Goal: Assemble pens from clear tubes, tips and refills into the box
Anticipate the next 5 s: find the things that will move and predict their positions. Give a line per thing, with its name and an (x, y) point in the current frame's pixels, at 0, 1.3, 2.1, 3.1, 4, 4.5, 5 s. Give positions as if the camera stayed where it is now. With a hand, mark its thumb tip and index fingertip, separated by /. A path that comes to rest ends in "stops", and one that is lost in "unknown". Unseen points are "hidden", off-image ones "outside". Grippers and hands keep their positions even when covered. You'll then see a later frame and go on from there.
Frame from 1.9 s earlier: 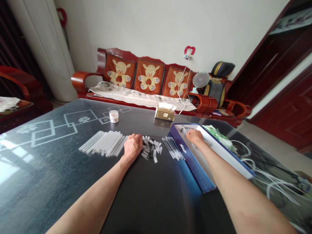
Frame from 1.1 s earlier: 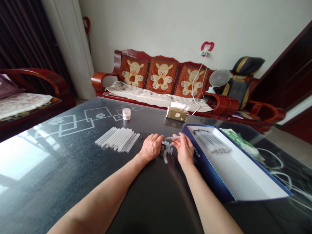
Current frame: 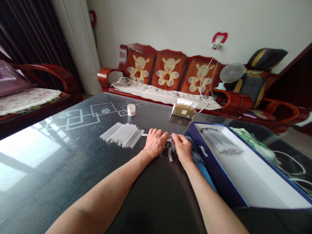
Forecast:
right hand: (173, 134)/(172, 136) (173, 136)/(171, 137) (173, 137)/(172, 134) (173, 136)/(171, 138) (173, 137)/(170, 138) (185, 135)/(182, 135) (170, 139)/(166, 137)

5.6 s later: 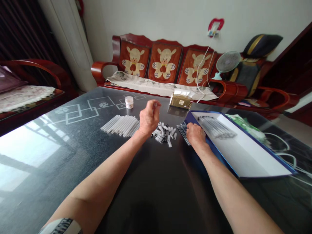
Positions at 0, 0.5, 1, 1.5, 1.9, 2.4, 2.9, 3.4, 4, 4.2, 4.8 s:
clear pen tube: (159, 121) (165, 118) (170, 123) (171, 123) (173, 123) (172, 126) (173, 127) (173, 125) (173, 124) (172, 124) (164, 121)
left hand: (157, 108)/(158, 105) (153, 113)/(149, 112) (163, 123)/(165, 123) (167, 125)/(165, 127) (170, 126)/(168, 127) (168, 130)/(169, 130) (174, 129)/(171, 131) (173, 128)/(171, 129) (175, 126)/(172, 130) (172, 127)/(170, 129) (166, 120)/(165, 125)
right hand: (189, 129)/(187, 128) (179, 118)/(176, 121) (181, 120)/(184, 120) (178, 119)/(177, 120) (178, 118)/(176, 122) (176, 121)/(176, 124) (176, 120)/(175, 124) (176, 118)/(177, 119) (178, 117)/(176, 118) (176, 118)/(177, 122) (175, 126)/(174, 123)

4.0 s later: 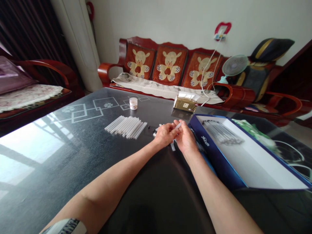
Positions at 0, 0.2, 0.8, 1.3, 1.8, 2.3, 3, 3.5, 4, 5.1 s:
clear pen tube: (177, 127) (176, 128) (168, 124) (165, 120) (117, 116) hidden hidden hidden hidden hidden
left hand: (179, 129)/(176, 133) (176, 131)/(174, 132) (170, 123)/(169, 128) (167, 119)/(167, 124) (120, 116)/(119, 117) (137, 115)/(138, 119) (162, 128)/(161, 128) (162, 127)/(160, 128) (162, 127)/(160, 128) (163, 127)/(164, 123)
right hand: (183, 120)/(181, 122) (180, 122)/(181, 125) (179, 129)/(178, 127) (176, 130)/(174, 129) (176, 130)/(174, 130) (176, 130)/(174, 127) (176, 127)/(173, 123) (210, 128)/(212, 128) (205, 130)/(208, 131) (185, 119)/(184, 120)

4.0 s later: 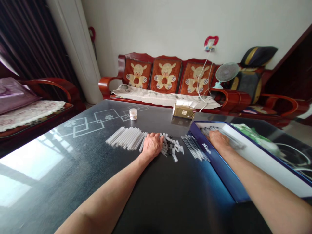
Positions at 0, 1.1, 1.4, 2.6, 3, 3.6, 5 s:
clear pen tube: hidden (173, 132) (171, 134) (154, 136) stops
left hand: (162, 137)/(160, 137) (163, 136)/(164, 133) (164, 137)/(167, 132) (167, 137)/(166, 136) stops
right hand: (206, 137)/(208, 138) (183, 128)/(183, 129) (178, 130)/(178, 133) (169, 138)/(169, 136) (171, 136)/(169, 138) stops

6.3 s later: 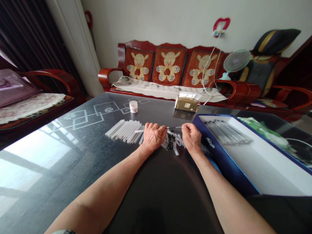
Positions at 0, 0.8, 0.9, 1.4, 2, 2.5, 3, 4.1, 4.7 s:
clear pen tube: (149, 131) (153, 125) (157, 115) (156, 121) (174, 129) (176, 130) (174, 132) (169, 128) (119, 117)
thin pen refill: (175, 127) (184, 128) (190, 130) hidden hidden hidden hidden hidden hidden
left hand: (167, 130)/(166, 129) (164, 127)/(169, 122) (167, 122)/(172, 119) (146, 114)/(144, 113) (166, 128)/(168, 126) (172, 133)/(171, 137) (173, 134)/(171, 135) (168, 129)/(167, 131) (126, 115)/(123, 119)
right hand: (184, 126)/(182, 126) (188, 129)/(186, 129) (192, 129)/(190, 129) (199, 134)/(195, 134) (185, 125)/(187, 127) (181, 126)/(181, 125) (179, 126)/(181, 128) (180, 134)/(178, 135) (180, 132)/(178, 134)

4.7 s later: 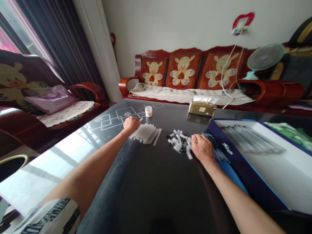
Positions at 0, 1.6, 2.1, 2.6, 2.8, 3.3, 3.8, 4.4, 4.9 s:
clear pen tube: hidden hidden hidden (230, 126) (224, 115) (194, 128) (187, 132) (172, 132) (173, 132)
left hand: (142, 119)/(140, 122) (174, 129)/(175, 126) (173, 127)/(174, 126) (175, 128)/(175, 126) (180, 129)/(181, 126) (181, 133)/(186, 129) (183, 133)/(185, 129) (185, 133)/(184, 132) (185, 133)/(183, 132)
right hand: (193, 136)/(191, 138) (222, 121)/(217, 119) unknown

